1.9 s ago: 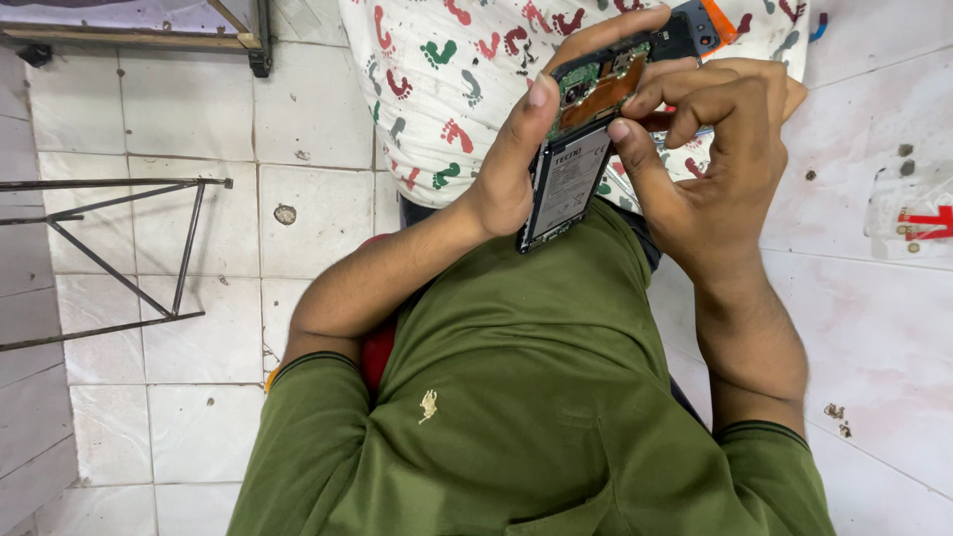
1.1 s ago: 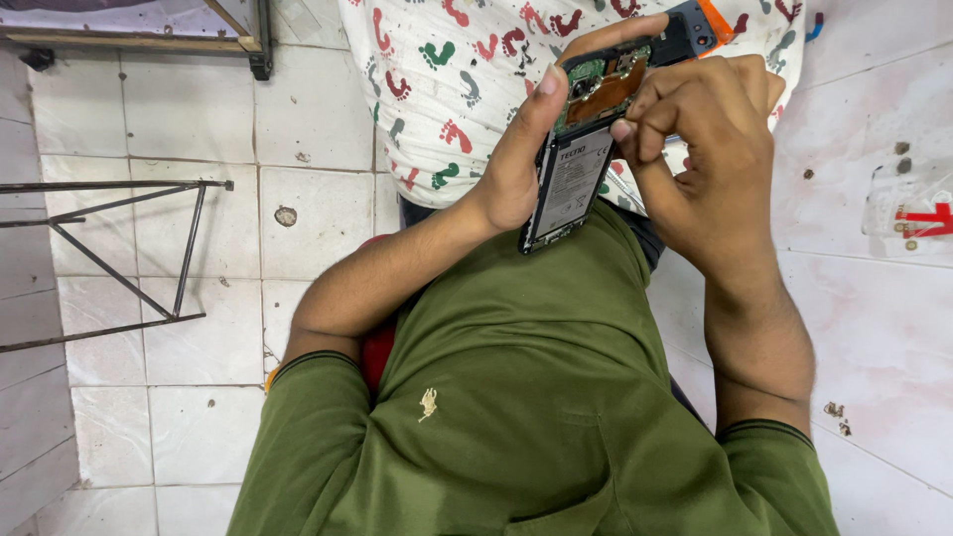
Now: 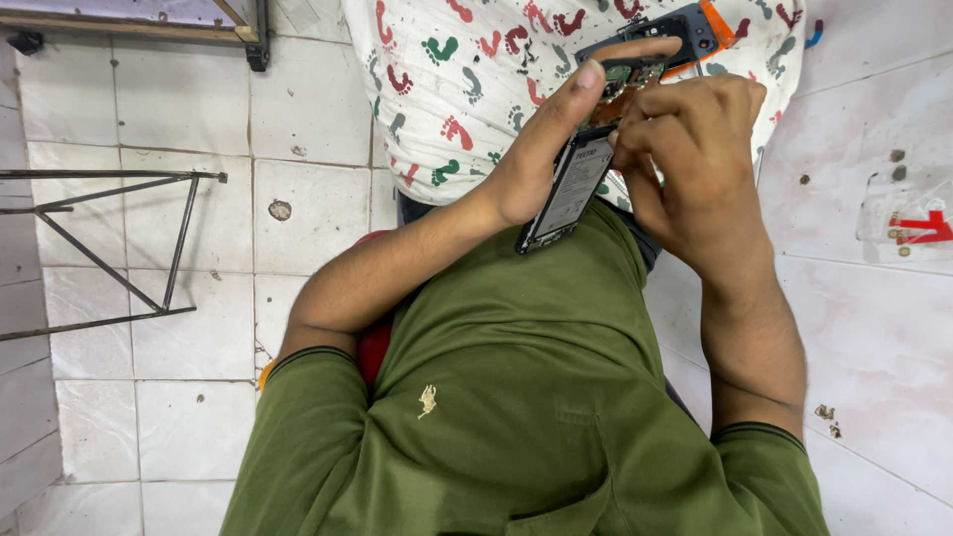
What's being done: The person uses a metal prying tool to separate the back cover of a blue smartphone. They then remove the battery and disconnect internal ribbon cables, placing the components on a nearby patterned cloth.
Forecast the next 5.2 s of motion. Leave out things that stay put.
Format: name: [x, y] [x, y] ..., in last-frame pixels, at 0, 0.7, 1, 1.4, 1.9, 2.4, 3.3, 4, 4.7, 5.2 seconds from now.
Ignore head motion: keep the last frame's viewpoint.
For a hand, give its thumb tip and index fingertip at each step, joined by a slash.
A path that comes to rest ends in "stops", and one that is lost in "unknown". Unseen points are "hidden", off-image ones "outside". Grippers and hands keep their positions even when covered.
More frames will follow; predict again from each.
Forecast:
opened smartphone chassis: [584, 143] [581, 145] [584, 142] [591, 140] [606, 151] [617, 161] [562, 111] [536, 91] [549, 97] [554, 100]
flat phone battery: [573, 188] [563, 185] [566, 185] [565, 192] [567, 211] [576, 238] [561, 231] [782, 76] [738, 50] [738, 50]
left hand: [579, 71]/[658, 57] [590, 88]/[658, 49] [593, 83]/[661, 57] [588, 96]/[663, 62] [598, 130]/[677, 87] [600, 167]/[685, 105] [515, 55]/[631, 42] [451, 5]/[590, 41] [483, 14]/[611, 23] [495, 21]/[619, 26]
right hand: [629, 146]/[633, 149] [617, 128]/[627, 131] [621, 132]/[631, 134] [625, 154]/[637, 153] [634, 183]/[643, 198] [658, 220]/[652, 242] [613, 242]/[608, 246] [800, 113]/[831, 86] [679, 119]/[711, 71] [553, 167]/[617, 84]

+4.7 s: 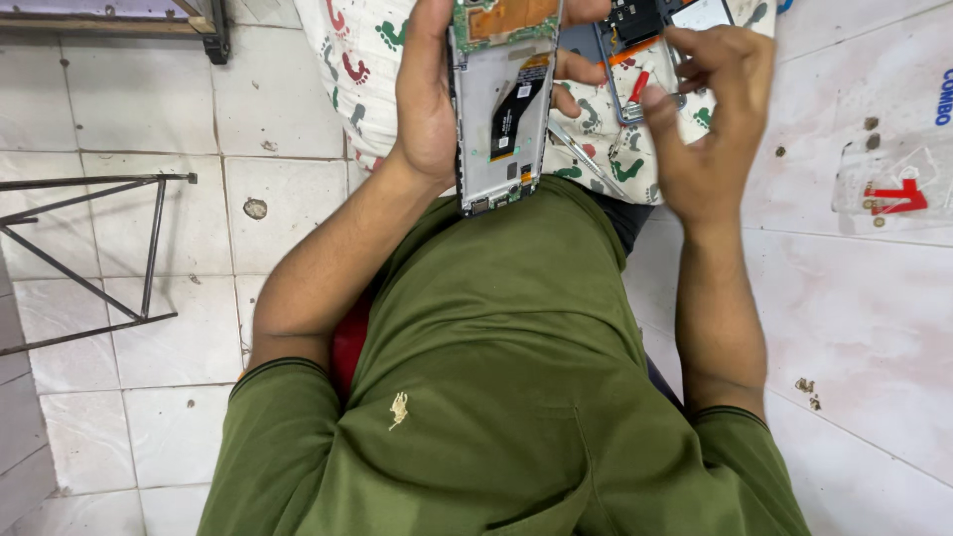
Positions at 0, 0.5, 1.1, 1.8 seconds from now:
opened smartphone chassis: [503, 86] [509, 90] [499, 80] [422, 34]
left hand: outside/[564, 1] [435, 7]/[573, 4] outside outside
right hand: [647, 99]/[677, 46] [515, 161]/[576, 67] [497, 169]/[503, 153] [533, 87]/[505, 19]

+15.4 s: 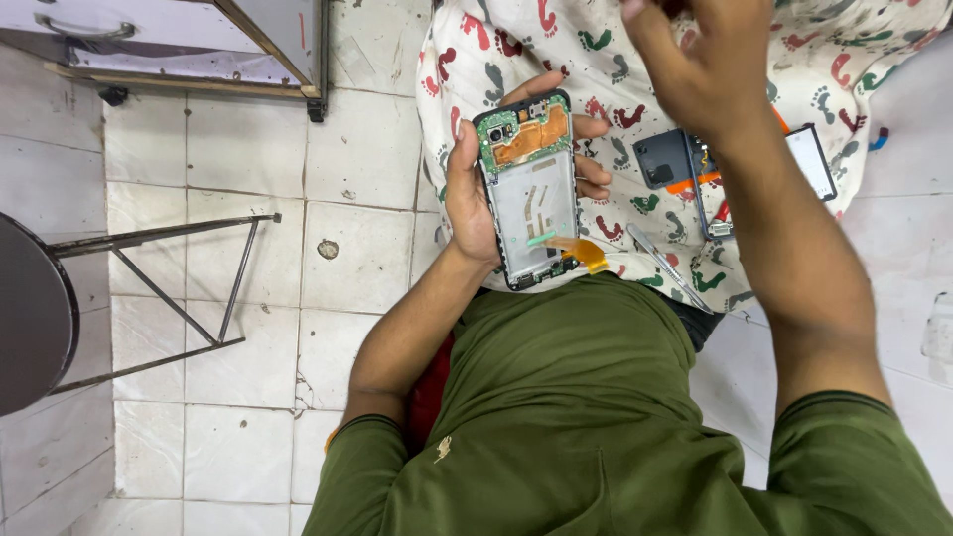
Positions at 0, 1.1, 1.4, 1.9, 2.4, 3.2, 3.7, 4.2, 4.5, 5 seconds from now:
opened smartphone chassis: [530, 188] [526, 184] [526, 199] [519, 204] [547, 217] [559, 231] [548, 214] [547, 198] [550, 198] [560, 200]
left hand: [455, 122]/[550, 77] [434, 149]/[524, 81] [435, 218]/[505, 114] [442, 251]/[485, 134] [482, 263]/[534, 150] [507, 295]/[556, 172] [484, 262]/[538, 147] [486, 217]/[547, 113] [496, 214]/[560, 116] [517, 212]/[575, 121]

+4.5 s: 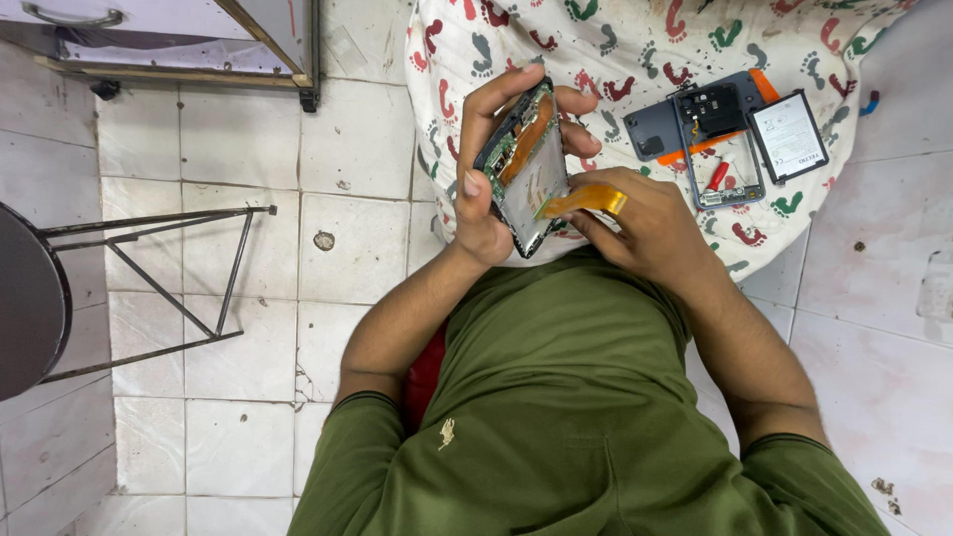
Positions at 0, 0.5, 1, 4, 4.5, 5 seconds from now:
opened smartphone chassis: [524, 165] [535, 168] [530, 164] [482, 144] stops
left hand: [469, 182]/[532, 82] [491, 179]/[549, 87] [476, 165]/[541, 79] [404, 118]/[471, 46] stops
right hand: [572, 220]/[570, 194] [572, 226]/[560, 203] [570, 231]/[557, 209] unknown

